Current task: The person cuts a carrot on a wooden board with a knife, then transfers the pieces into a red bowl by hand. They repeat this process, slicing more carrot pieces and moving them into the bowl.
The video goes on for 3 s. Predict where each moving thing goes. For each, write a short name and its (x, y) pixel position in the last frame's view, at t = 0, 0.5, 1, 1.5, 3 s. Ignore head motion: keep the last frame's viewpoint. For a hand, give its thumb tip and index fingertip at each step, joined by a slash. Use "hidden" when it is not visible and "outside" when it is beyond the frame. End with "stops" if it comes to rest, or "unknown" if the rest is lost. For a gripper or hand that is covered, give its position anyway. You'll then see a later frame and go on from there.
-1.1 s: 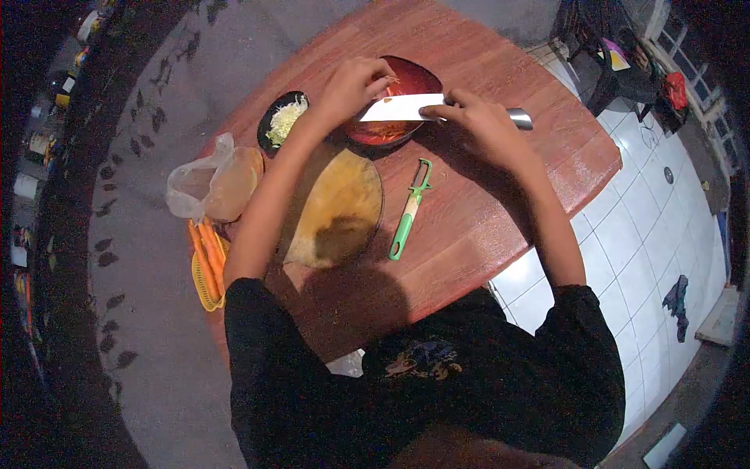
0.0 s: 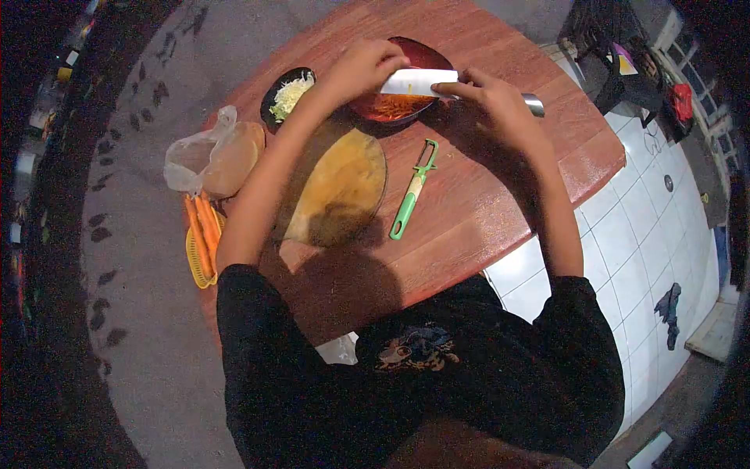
large steel kitchen knife: (443, 82) (441, 86) (435, 89) (417, 90) (444, 57)
left hand: (406, 63)/(400, 61) (406, 63)/(410, 39) (388, 56)/(393, 38) (271, 117)/(277, 91) (344, 93)/(340, 66)
right hand: (460, 107)/(446, 90) (464, 109)/(444, 92) (461, 114)/(443, 93) (472, 114)/(435, 95) (488, 87)/(458, 63)

